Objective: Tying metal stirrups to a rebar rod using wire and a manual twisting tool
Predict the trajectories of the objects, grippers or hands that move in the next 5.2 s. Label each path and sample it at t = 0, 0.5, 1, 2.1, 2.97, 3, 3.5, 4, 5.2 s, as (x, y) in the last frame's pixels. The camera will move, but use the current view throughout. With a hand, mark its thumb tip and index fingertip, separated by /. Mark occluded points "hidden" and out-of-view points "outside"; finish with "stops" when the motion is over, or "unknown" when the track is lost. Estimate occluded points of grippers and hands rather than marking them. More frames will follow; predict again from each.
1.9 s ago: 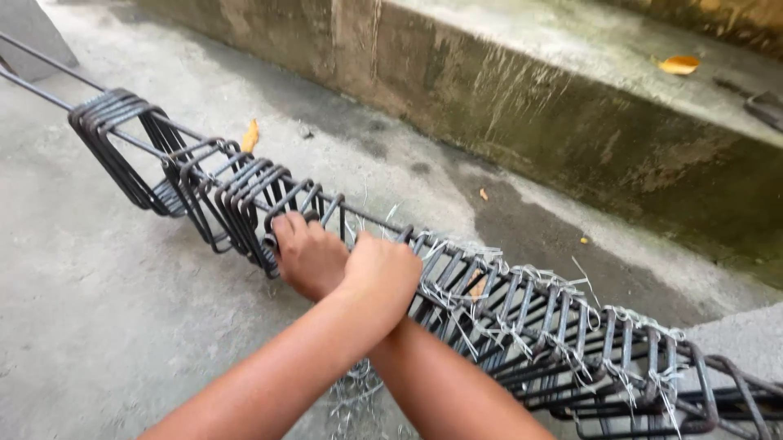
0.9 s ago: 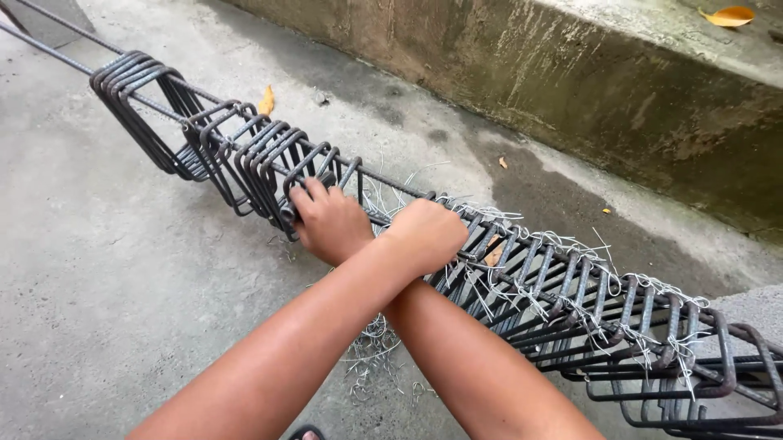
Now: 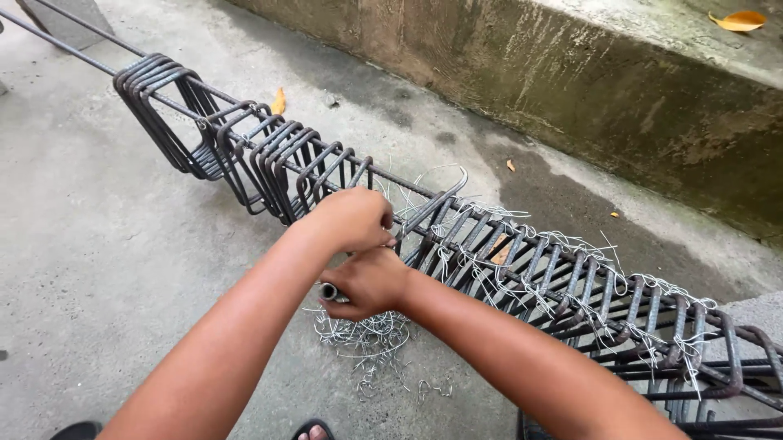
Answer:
T-handled metal twisting hook: (398, 235) (394, 248) (418, 253) (414, 337) (417, 316) (416, 316) (586, 312) (549, 268) (471, 226)
rectangular steel stirrup: (418, 232) (418, 224) (416, 231) (415, 234) (418, 229) (418, 229) (413, 232) (409, 235) (399, 243)
left hand: (385, 238)/(384, 231) (407, 228)/(403, 219) (407, 226)/(400, 220) (409, 219)/(401, 212) (412, 230)/(405, 208) (414, 231)/(405, 207) (406, 225)/(396, 218) (408, 227)/(397, 222) (411, 227)/(401, 229)
right hand: (324, 302)/(340, 288) (348, 311)/(360, 298) (427, 326)/(427, 312) (424, 414)/(401, 405) (420, 338)/(399, 302) (419, 339)/(400, 307) (568, 343)/(563, 337) (568, 284)/(588, 288) (496, 244)/(498, 241)

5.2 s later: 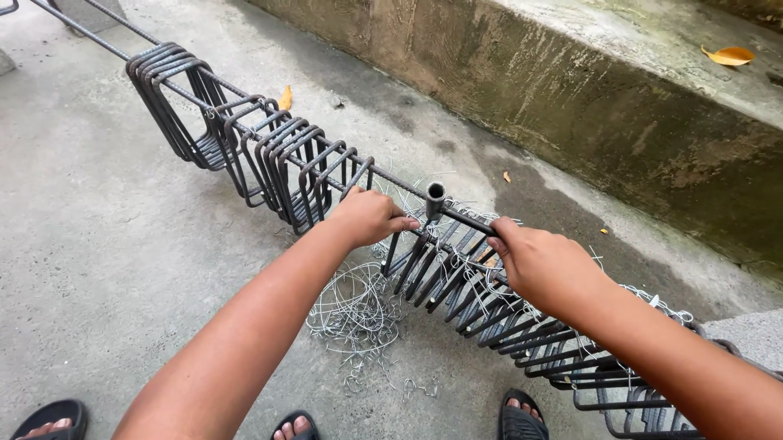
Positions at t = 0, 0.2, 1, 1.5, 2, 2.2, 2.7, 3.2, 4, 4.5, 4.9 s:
T-handled metal twisting hook: (475, 224) (485, 226) (467, 221) (468, 220) (475, 226) (476, 227) (491, 234) (504, 204) (489, 231) (509, 233) (538, 250)
left hand: (416, 223)/(405, 226) (416, 223)/(405, 226) (416, 224)/(403, 229) (417, 223)/(406, 227) (416, 224)/(405, 226) (417, 224)/(406, 227) (417, 224)/(406, 227) (417, 224)/(406, 226) (420, 226)/(406, 225) (420, 227)/(398, 224) (373, 171)/(366, 175)
right hand: (498, 241)/(499, 241) (505, 244)/(510, 248) (487, 237)/(493, 237) (494, 234)/(503, 236) (497, 243)/(502, 243) (498, 244)/(504, 242) (510, 254)/(519, 253) (507, 229)/(513, 236) (497, 255)/(503, 260) (526, 249)/(532, 256) (556, 270)/(555, 272)

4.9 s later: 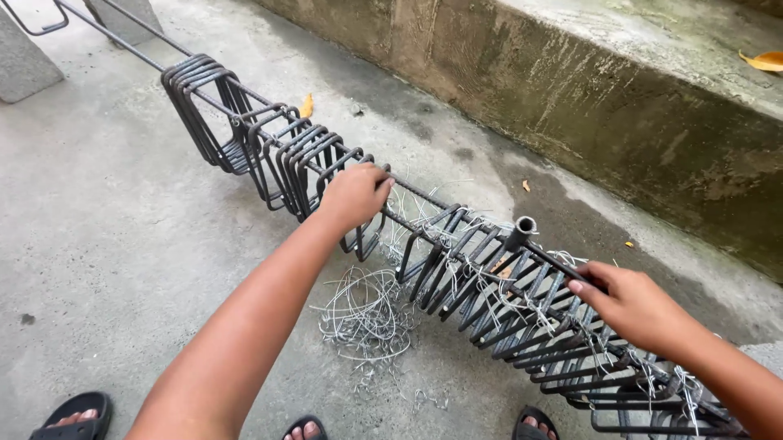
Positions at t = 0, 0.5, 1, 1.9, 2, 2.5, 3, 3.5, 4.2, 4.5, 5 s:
T-handled metal twisting hook: (557, 264) (568, 287) (588, 292) (599, 275) (609, 268) (613, 274) (693, 233) (745, 240) (741, 305) (746, 307) (748, 311)
left hand: (390, 182)/(383, 185) (441, 223)/(425, 230) (434, 219)/(419, 230) (434, 218)/(417, 232) (434, 218)/(419, 232) (434, 218)/(420, 231) (431, 193)/(417, 202) (406, 339)/(389, 337) (385, 366)/(383, 360) (384, 372)/(384, 365) (395, 390)/(399, 380)
right hand: (575, 284)/(575, 286) (587, 309)/(586, 320) (608, 318)/(604, 333) (627, 302)/(618, 310) (635, 298)/(627, 303) (642, 305)/(633, 310) (691, 269)/(703, 299) (738, 261)/(740, 297) (765, 260)/(752, 290) stops

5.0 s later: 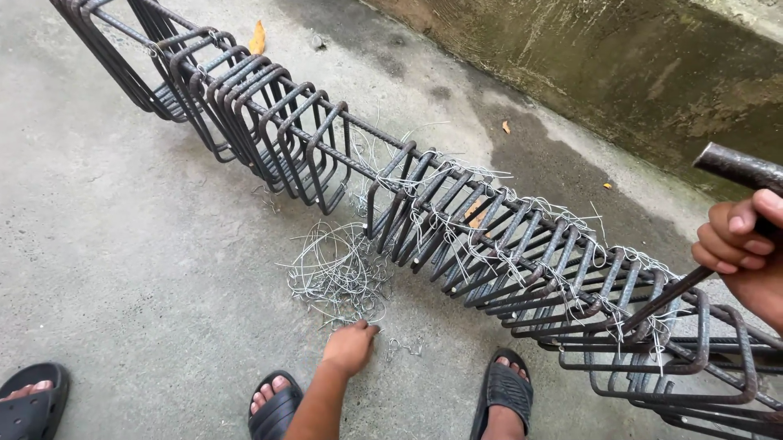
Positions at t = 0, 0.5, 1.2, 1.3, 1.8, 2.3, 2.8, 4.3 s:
T-handled metal twisting hook: (728, 251) (724, 251) (716, 250) (702, 261) (664, 262) (668, 249) (671, 258) (594, 254)
small twisted wire scrap: hidden (369, 320) (424, 315) (436, 305) (431, 325) hidden hidden hidden
bent piece of tie wire: hidden hidden hidden hidden hidden hidden (297, 293) (520, 233)
left hand: (369, 340)/(374, 329) (369, 328)/(368, 318) (424, 316)/(430, 319) (431, 307)/(436, 307) (418, 334)/(417, 332) (362, 292)/(363, 293) (306, 292)/(303, 300) (514, 250)/(521, 239)
right hand: (753, 195)/(739, 231) (753, 190)/(744, 229) (693, 220)/(673, 233) (674, 233)/(658, 234) (602, 268)/(577, 274) (631, 249)/(601, 268) (639, 261)/(612, 278) (543, 253)/(523, 244)

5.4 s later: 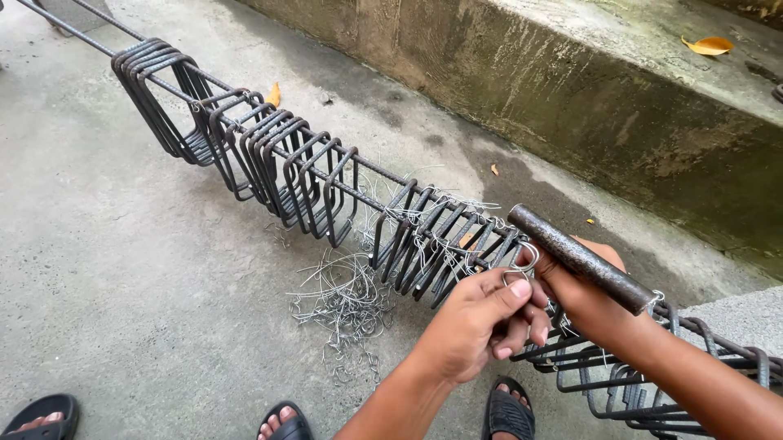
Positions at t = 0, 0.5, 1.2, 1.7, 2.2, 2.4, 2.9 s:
T-handled metal twisting hook: (577, 263) (598, 251) (585, 264) (582, 265) (574, 271) (563, 275) (612, 247)
bent piece of tie wire: (522, 262) (520, 270) (509, 267) (511, 271) (510, 270) (498, 270) (481, 286)
left hand: (526, 283)/(539, 301) (498, 273)/(496, 279) (503, 272)/(505, 263) (508, 276)/(508, 280) (512, 279)/(510, 262) (508, 276)/(511, 275) (491, 304)/(489, 301)
right hand: (532, 259)/(526, 266) (561, 260)/(554, 261) (540, 280)/(534, 284) (538, 286)/(540, 292) (533, 293)/(534, 304) (528, 294)/(522, 304) (559, 270)/(554, 270)

